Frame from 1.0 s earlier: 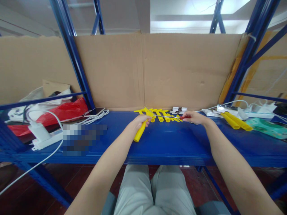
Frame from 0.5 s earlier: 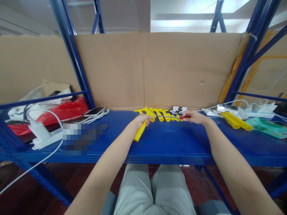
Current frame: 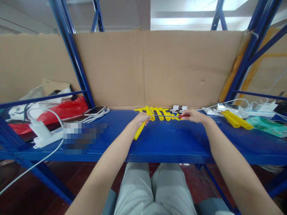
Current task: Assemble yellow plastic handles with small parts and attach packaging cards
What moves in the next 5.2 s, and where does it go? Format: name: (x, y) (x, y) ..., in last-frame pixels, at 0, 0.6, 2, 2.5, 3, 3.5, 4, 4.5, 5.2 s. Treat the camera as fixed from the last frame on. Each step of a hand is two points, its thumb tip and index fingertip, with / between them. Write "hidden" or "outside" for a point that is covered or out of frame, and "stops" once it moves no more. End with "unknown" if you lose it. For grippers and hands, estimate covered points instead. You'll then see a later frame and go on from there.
right hand: (181, 119)/(181, 118) (178, 120)/(182, 120) (175, 122)/(179, 122) (174, 121)/(179, 121) (174, 121)/(178, 120) (173, 121)/(178, 118) (174, 120)/(177, 120) (176, 116)/(176, 116) (175, 118)/(178, 119)

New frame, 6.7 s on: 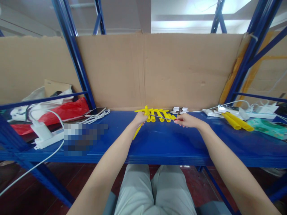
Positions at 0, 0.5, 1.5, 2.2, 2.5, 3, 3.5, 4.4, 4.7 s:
left hand: (147, 119)/(148, 118) (148, 119)/(150, 119) (148, 118)/(150, 119) (148, 118)/(149, 119) (148, 118)/(149, 118) (147, 118)/(150, 118) (147, 118)/(149, 118) (151, 113)/(149, 113) (155, 115)/(153, 115)
right hand: (173, 122)/(178, 124) (172, 123)/(177, 124) (173, 123)/(178, 124) (172, 123)/(177, 124) (171, 124)/(177, 121) (171, 123)/(177, 124) (171, 124)/(177, 125) (177, 127)/(179, 126) (173, 127)/(173, 127)

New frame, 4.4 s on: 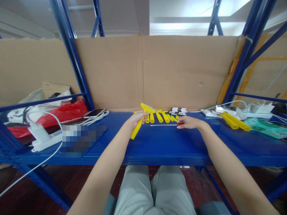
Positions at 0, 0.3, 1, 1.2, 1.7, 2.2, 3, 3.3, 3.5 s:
yellow plastic scraper handle: (139, 124) (142, 126) (145, 129) (145, 129) (145, 129) (146, 130) (145, 129) (146, 130) (148, 130)
left hand: (150, 114)/(147, 114) (154, 116)/(152, 116) (158, 119)/(155, 119) (158, 119)/(155, 120) (159, 120)/(156, 120) (159, 120)/(156, 120) (161, 120)/(156, 121) (161, 118)/(155, 121) (164, 122)/(159, 122)
right hand: (176, 128)/(178, 127) (172, 128)/(172, 128) (165, 119)/(169, 121) (165, 119)/(168, 122) (164, 119)/(168, 122) (165, 118)/(168, 121) (169, 115)/(170, 121) (170, 112)/(167, 117) (167, 114)/(164, 113)

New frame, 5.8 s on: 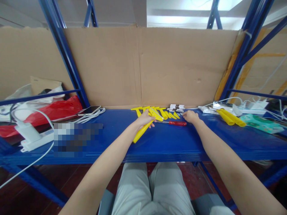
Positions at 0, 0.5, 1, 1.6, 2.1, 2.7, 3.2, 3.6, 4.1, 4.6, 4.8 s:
yellow plastic scraper handle: (145, 127) (145, 128) (145, 128) (146, 125) (142, 120) (144, 121) stops
left hand: (155, 118)/(154, 113) (155, 118)/(152, 112) (156, 118)/(154, 113) (156, 117)/(155, 110) (152, 118)/(157, 114) (153, 120)/(158, 117) (153, 120)/(159, 117) (154, 120)/(160, 117) stops
right hand: (184, 116)/(182, 117) (185, 117)/(184, 118) (185, 116)/(183, 114) (183, 117)/(180, 116) (181, 116)/(178, 115) (182, 116)/(180, 118) (180, 114)/(179, 116) (161, 118)/(163, 120) stops

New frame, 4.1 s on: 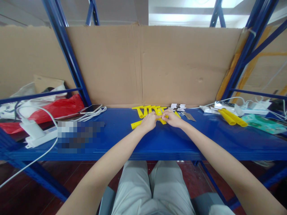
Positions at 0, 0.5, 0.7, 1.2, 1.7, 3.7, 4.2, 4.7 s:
yellow plastic scraper handle: (146, 122) (146, 122) (146, 122) (146, 121) (146, 122) (151, 112) (155, 123) (156, 124)
left hand: (155, 120)/(162, 117) (155, 120)/(162, 117) (156, 121)/(162, 117) (155, 120)/(162, 116) (155, 119)/(161, 115) (154, 105)/(154, 98) (158, 113)/(158, 107) (161, 114)/(158, 107)

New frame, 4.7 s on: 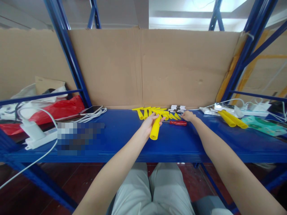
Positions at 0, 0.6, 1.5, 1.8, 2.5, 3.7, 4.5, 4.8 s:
left hand: (161, 115)/(158, 109) (162, 118)/(159, 110) (160, 118)/(160, 111) (160, 117)/(159, 111) (158, 119)/(157, 114) stops

